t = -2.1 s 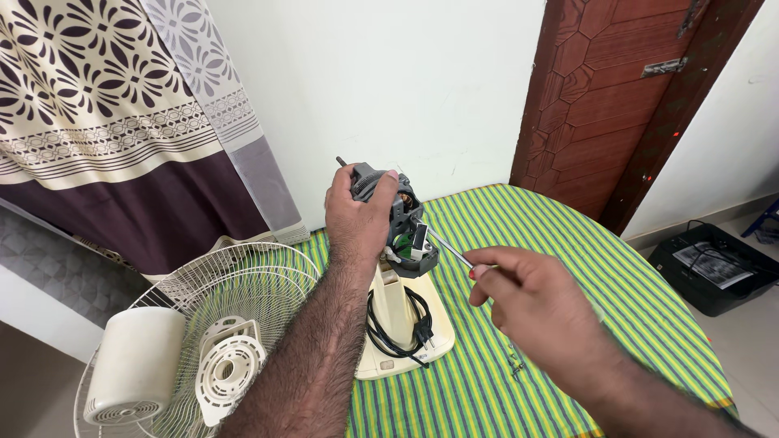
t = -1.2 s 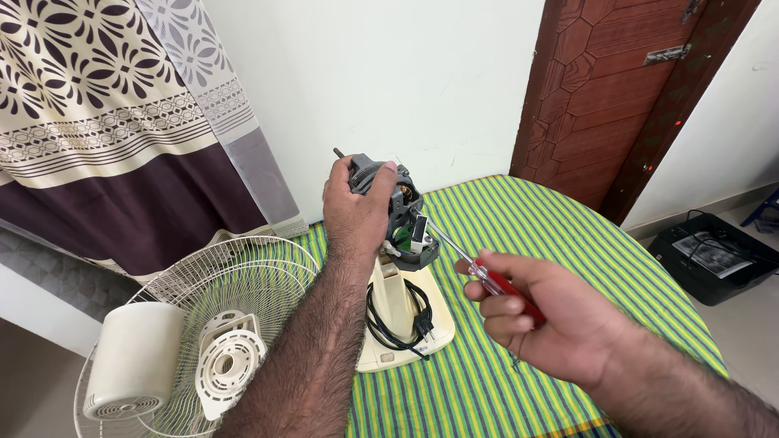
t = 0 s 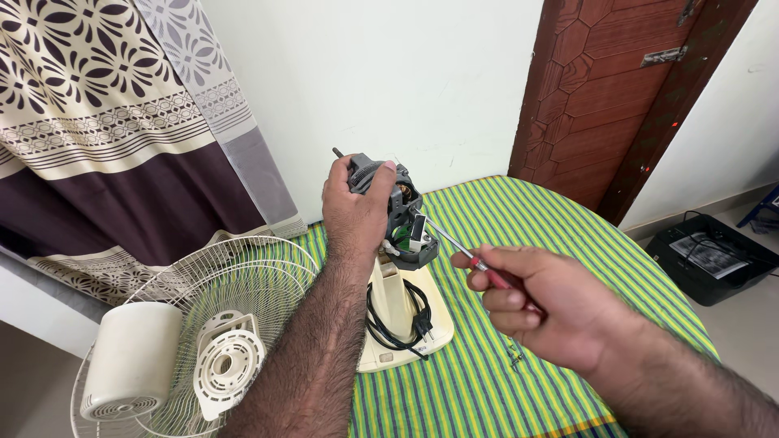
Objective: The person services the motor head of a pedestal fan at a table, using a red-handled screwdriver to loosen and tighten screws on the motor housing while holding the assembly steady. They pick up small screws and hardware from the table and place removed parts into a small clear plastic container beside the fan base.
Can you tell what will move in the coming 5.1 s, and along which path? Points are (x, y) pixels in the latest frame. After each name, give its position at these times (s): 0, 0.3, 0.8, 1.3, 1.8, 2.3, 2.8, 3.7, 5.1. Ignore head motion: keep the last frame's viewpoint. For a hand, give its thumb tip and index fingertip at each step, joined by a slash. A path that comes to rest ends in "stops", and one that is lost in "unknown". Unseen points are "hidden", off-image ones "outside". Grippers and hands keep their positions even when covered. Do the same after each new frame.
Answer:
red-handled screwdriver: (478, 266) (476, 254) (480, 274) (527, 282) (540, 367) (540, 392) (536, 390) (527, 321) (524, 339)
small metal screw: hidden hidden hidden hidden hidden (508, 376) (504, 368) (473, 267) (481, 260)
left hand: (391, 168)/(365, 163) (391, 169)/(367, 166) (390, 170)/(367, 166) (348, 198)/(325, 192) (435, 358)/(434, 361) (503, 384)/(500, 384) (504, 375)/(494, 375) (464, 269)/(467, 267) (477, 268)/(476, 258)
right hand: (485, 251)/(463, 265) (476, 268)/(478, 258) (483, 254)/(464, 272) (517, 275)/(512, 290) (527, 369)/(537, 391) (528, 400)/(534, 401) (527, 397)/(528, 403) (520, 326)/(521, 339) (498, 314)/(493, 260)

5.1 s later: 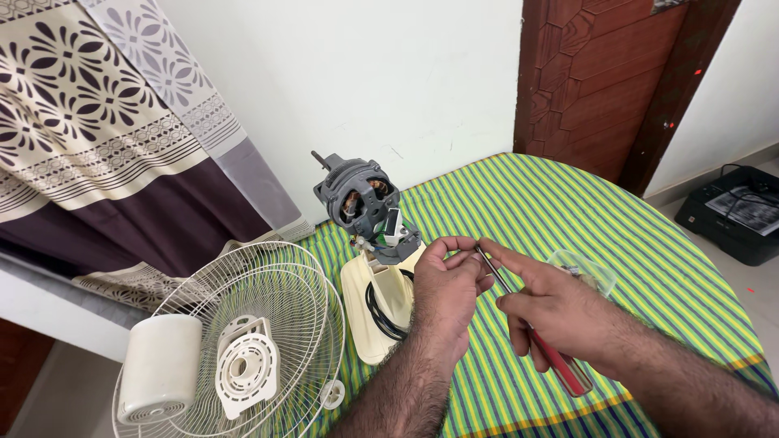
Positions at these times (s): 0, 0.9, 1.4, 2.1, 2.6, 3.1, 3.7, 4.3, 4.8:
red-handled screwdriver: (526, 322) (482, 266) (468, 262) (470, 252) stops
small metal screw: (477, 246) (415, 212) (406, 211) hidden hidden hidden hidden hidden hidden
left hand: (476, 254)/(474, 244) (427, 298)/(432, 283) (435, 280)/(441, 270) (434, 233)/(456, 228) (437, 225)/(452, 227) (435, 225)/(450, 229) (456, 237)/(471, 240) (458, 236)/(482, 245) (452, 244)/(486, 245)
right hand: (496, 299)/(491, 244) (458, 255)/(426, 216) (442, 248)/(414, 211) (447, 228)/(450, 245) (478, 217)/(465, 244) (506, 254)/(509, 268) (488, 275)/(501, 256) (513, 253)/(489, 276) (514, 253)/(489, 270)

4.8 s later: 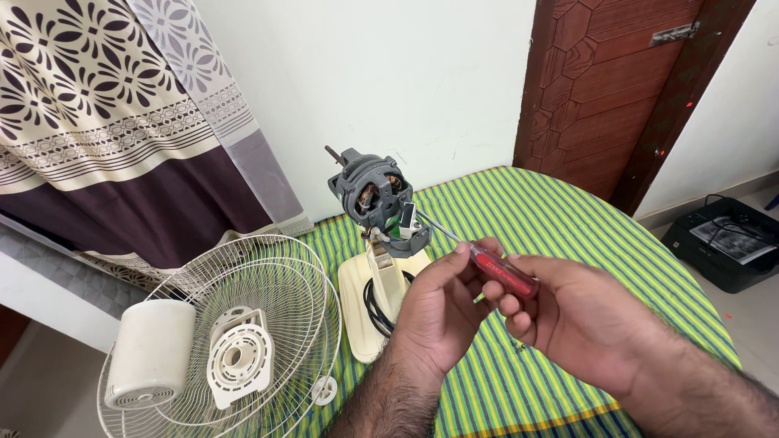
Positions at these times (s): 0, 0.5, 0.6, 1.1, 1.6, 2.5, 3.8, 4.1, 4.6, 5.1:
left hand: (457, 244)/(489, 248) (457, 240)/(491, 247) (459, 246)/(492, 248) (454, 240)/(486, 247) (461, 242)/(485, 255) (468, 243)/(484, 261) (463, 247)/(488, 250) (462, 243)/(472, 257) stops
right hand: (516, 256)/(490, 272) (509, 258)/(506, 263) (525, 256)/(504, 272) (496, 265)/(501, 266) (516, 261)/(482, 283) (489, 279)/(504, 284) (524, 248)/(491, 276) (504, 270)/(507, 267) (504, 262)/(506, 274) (516, 258)/(510, 283)

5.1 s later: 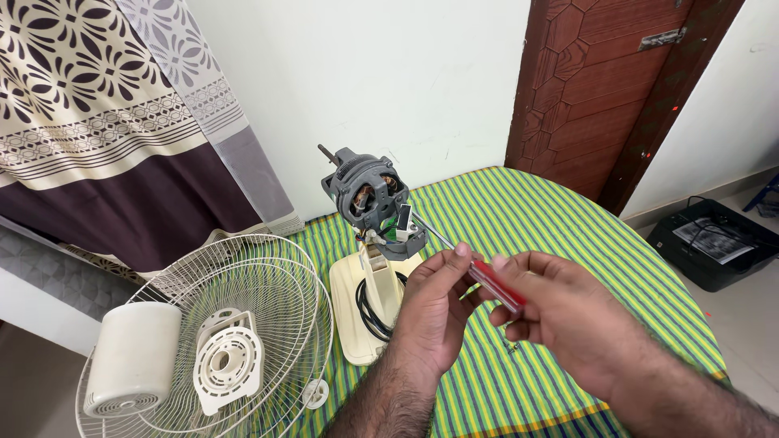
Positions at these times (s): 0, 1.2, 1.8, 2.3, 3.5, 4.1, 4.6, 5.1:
red-handled screwdriver: (475, 265) (478, 266) (472, 257) (474, 265) (471, 262) (461, 257) (466, 247) (452, 243)
left hand: (459, 244)/(471, 260) (466, 252)/(467, 267) (453, 240)/(479, 256) (460, 242)/(484, 250) (459, 245)/(478, 259) (403, 269)/(410, 276) (318, 169)/(307, 189) (360, 148)/(358, 167)
right hand: (511, 261)/(504, 286) (509, 254)/(494, 274) (510, 253)/(478, 273) (509, 262)/(487, 274) (491, 265)/(491, 282) (462, 261)/(463, 278) (461, 256)/(473, 254) (456, 253)/(469, 278)

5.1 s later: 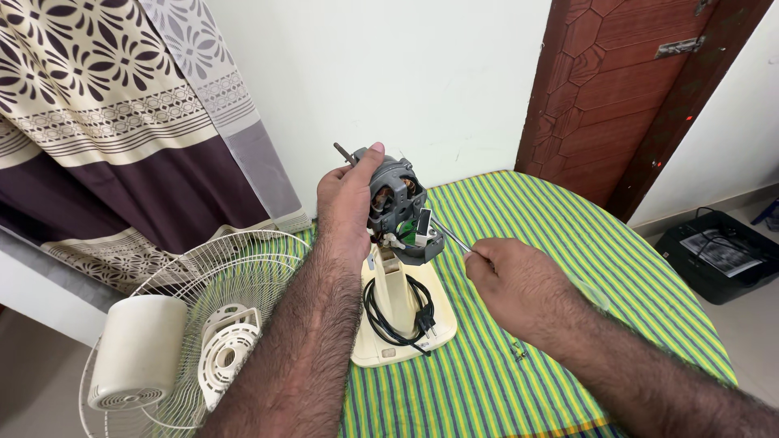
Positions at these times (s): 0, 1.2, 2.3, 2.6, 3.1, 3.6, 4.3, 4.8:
right hand: (469, 258)/(480, 284) (467, 256)/(475, 292) (467, 259)/(475, 295) (466, 262)/(484, 293) (469, 257)/(487, 291) (488, 257)/(490, 276) (475, 257)/(484, 284) (468, 256)/(472, 290)

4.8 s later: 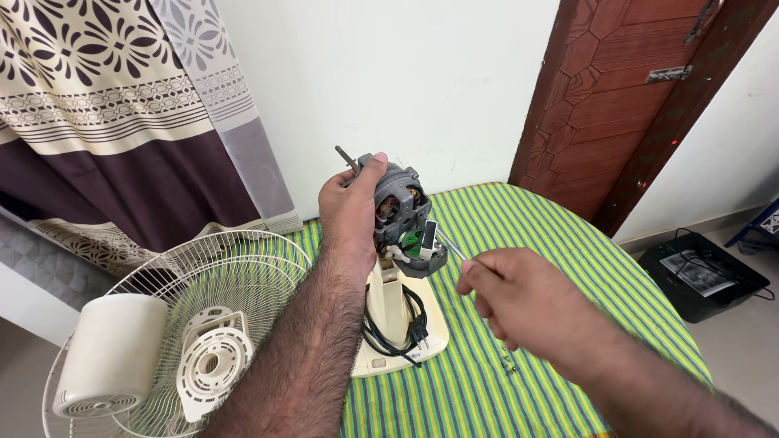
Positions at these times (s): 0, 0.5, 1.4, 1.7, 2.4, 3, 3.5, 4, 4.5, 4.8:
red-handled screwdriver: (463, 258) (461, 253) (510, 271) (560, 172) (504, 166) (480, 167) (477, 168) (482, 161) (476, 161) (455, 168)
right hand: (466, 268)/(469, 303) (465, 259)/(480, 296) (503, 281)/(494, 264) (575, 167)/(606, 126) (567, 64)/(526, 133) (525, 63)/(494, 138) (520, 61)/(489, 138) (533, 51)/(496, 130) (521, 52)/(489, 134) (481, 58)/(448, 133)

